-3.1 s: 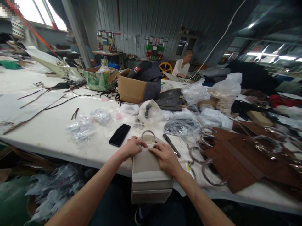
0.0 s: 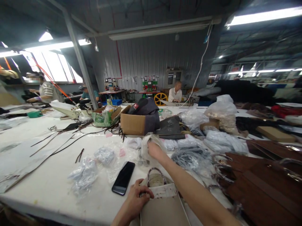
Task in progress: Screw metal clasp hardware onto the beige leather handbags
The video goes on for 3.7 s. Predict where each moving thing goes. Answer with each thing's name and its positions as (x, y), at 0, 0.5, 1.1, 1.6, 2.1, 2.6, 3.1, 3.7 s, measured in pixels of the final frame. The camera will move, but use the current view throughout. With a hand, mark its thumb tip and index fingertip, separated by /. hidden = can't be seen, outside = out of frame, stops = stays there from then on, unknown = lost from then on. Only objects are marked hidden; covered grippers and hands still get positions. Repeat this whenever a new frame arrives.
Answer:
beige leather handbag: (162, 210) (162, 213) (165, 221) (166, 225) (165, 224) outside outside outside
small metal clasp piece: hidden hidden hidden (150, 159) (148, 159) (154, 174) (157, 196) (156, 196)
right hand: (145, 149)/(146, 147) (150, 162)/(148, 164) (148, 162)/(146, 159) (151, 158)/(150, 160) (149, 159)/(148, 159) (156, 173)/(154, 176) (161, 194)/(158, 196) (161, 192)/(158, 196)

